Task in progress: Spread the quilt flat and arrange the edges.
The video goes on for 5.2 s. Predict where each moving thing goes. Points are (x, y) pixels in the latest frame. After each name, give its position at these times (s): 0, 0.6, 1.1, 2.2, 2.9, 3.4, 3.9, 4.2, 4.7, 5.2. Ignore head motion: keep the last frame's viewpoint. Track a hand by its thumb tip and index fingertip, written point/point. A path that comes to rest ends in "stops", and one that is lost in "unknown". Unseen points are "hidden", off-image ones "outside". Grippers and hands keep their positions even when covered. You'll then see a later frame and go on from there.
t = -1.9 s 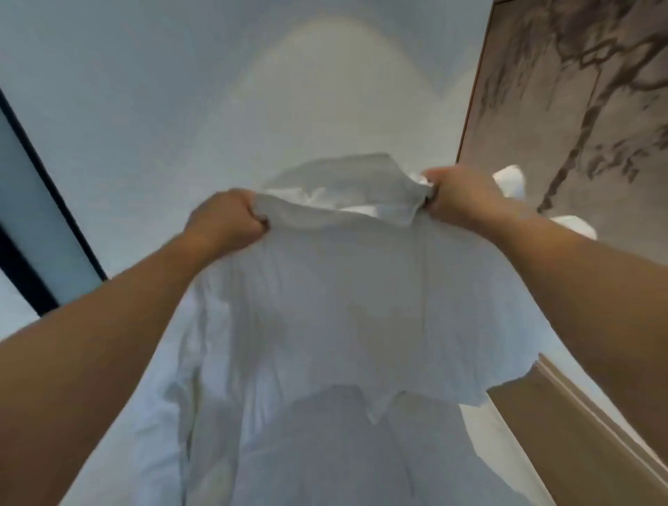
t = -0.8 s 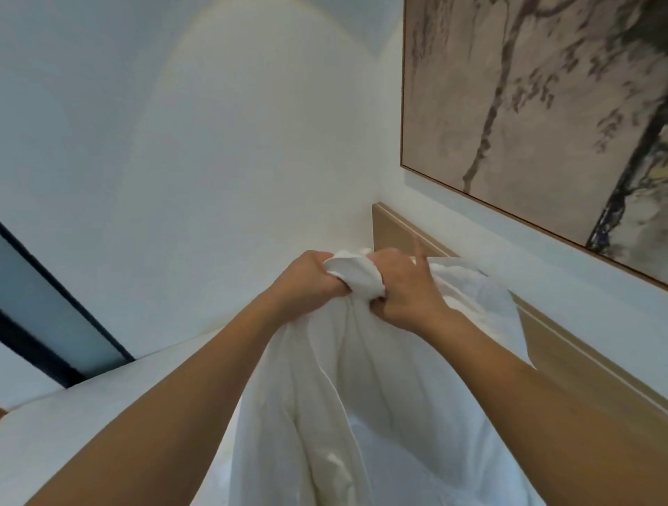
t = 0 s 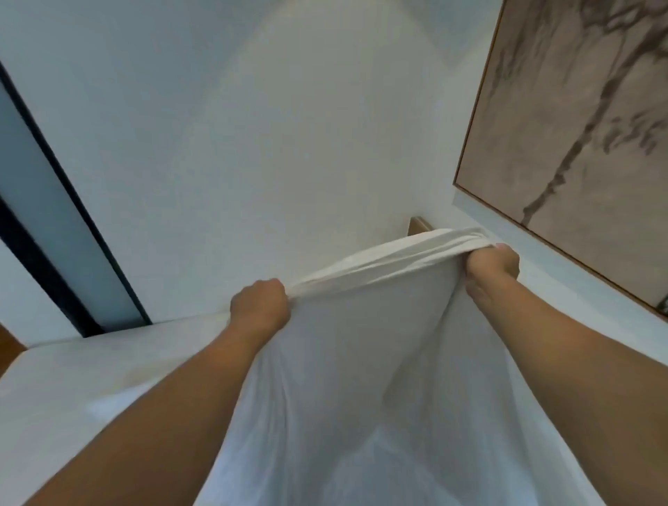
white quilt: (371, 391) (240, 31) outside (300, 476) (288, 463) (297, 453) (332, 419) (344, 419) (349, 422) (311, 432)

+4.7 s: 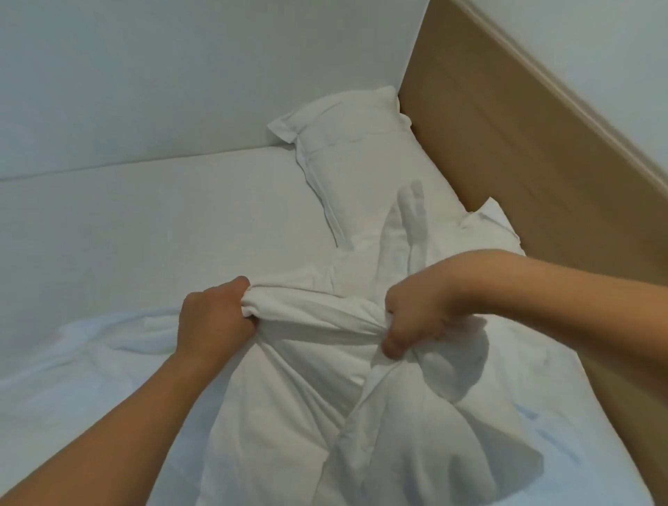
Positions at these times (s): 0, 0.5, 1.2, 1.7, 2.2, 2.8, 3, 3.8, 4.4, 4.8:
white quilt: (334, 407) (256, 406) (339, 373) (346, 346) (331, 337) (314, 351) (302, 356) (315, 384) (334, 373) (369, 396)
left hand: (245, 310)/(243, 308) outside/(417, 497) (475, 297)/(342, 173) (375, 249)/(354, 231) (507, 84)/outside (272, 70)/(310, 60) (287, 113)/(311, 45) (556, 273)/(568, 280) (469, 207)/(458, 198) (487, 321)/(491, 287)
right hand: (386, 359)/(413, 349) (367, 298)/(380, 312) (458, 154)/(444, 169) (594, 312)/(537, 213) (509, 201)/(452, 144) (548, 406)/(511, 183) (440, 361)/(441, 284) (525, 465)/(527, 335) outside/(648, 499) (622, 443)/(607, 451)

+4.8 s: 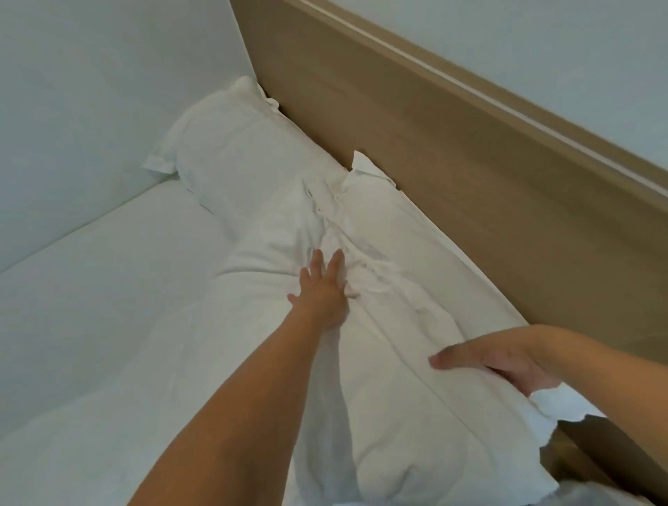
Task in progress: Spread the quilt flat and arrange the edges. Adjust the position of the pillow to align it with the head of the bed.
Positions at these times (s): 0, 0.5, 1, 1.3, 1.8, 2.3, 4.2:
white quilt: (339, 381) (271, 400) (271, 400) (264, 410) (266, 397) (278, 348) (235, 374)
left hand: (343, 287)/(340, 251) (150, 384)/(145, 351) outside outside outside outside outside
right hand: (431, 377)/(452, 382) (236, 356)/(243, 312) outside outside outside outside outside

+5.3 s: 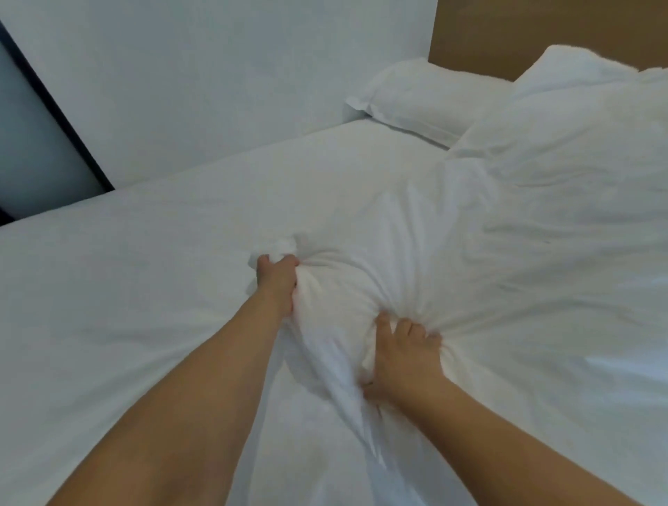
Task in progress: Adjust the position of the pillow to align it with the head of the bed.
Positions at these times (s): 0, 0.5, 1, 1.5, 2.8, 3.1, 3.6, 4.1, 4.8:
white quilt: (470, 282) (345, 162) (292, 235) (326, 294) (337, 293) (359, 260) (370, 268) (319, 222) (289, 205)
left hand: (301, 255)/(275, 255) (167, 77)/(145, 94) (185, 361)/(221, 317) (216, 258)/(226, 237) (253, 403)/(265, 371) (134, 266)/(215, 286) (210, 292)/(197, 325) (208, 197)/(201, 203) (205, 205)/(195, 217)
right hand: (362, 382)/(387, 316) (225, 185)/(249, 173) (228, 220)/(245, 208) (284, 214)/(292, 193) (175, 244)/(217, 223) (330, 266)/(338, 237) (293, 246)/(311, 254) (303, 199)/(293, 156) (272, 194)/(285, 180)

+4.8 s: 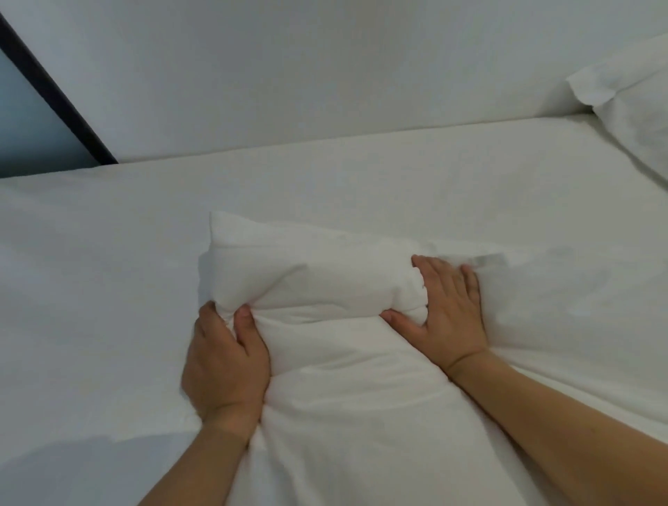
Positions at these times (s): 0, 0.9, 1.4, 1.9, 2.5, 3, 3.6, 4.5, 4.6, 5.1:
white quilt: (417, 365) (405, 401) (404, 394) outside hidden outside outside hidden hidden hidden
left hand: (242, 309)/(220, 312) (227, 312)/(211, 313) (225, 309)/(207, 312) outside/(369, 432) unknown
right hand: (384, 308)/(415, 261) (378, 329)/(383, 287) (374, 299)/(394, 252) outside/(629, 451) unknown

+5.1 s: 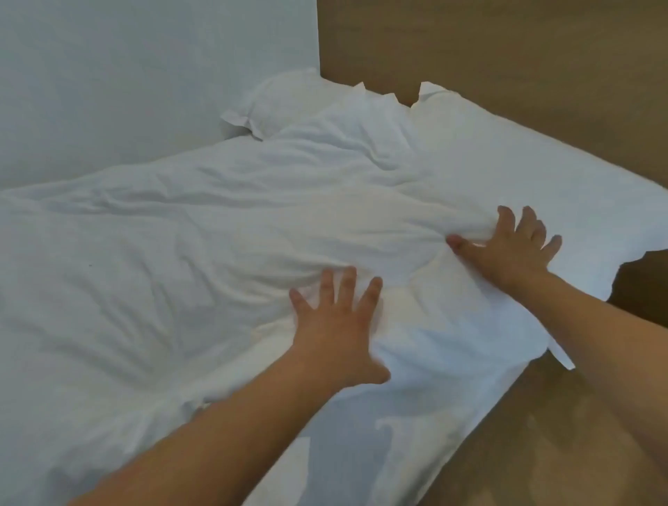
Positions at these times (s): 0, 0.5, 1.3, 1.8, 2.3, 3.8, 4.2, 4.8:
white quilt: (261, 282) (346, 238) (391, 200) (389, 176) (389, 184) hidden (368, 115) (285, 155)
left hand: (383, 364)/(373, 275) (371, 322)/(370, 319) (432, 229)/(432, 228) (388, 176)/(420, 185) (465, 222)/(431, 218) unknown
right hand: (450, 240)/(498, 213) (483, 243)/(483, 250) (525, 287)/(512, 230) (494, 252)/(464, 240) (466, 262)/(430, 256) unknown

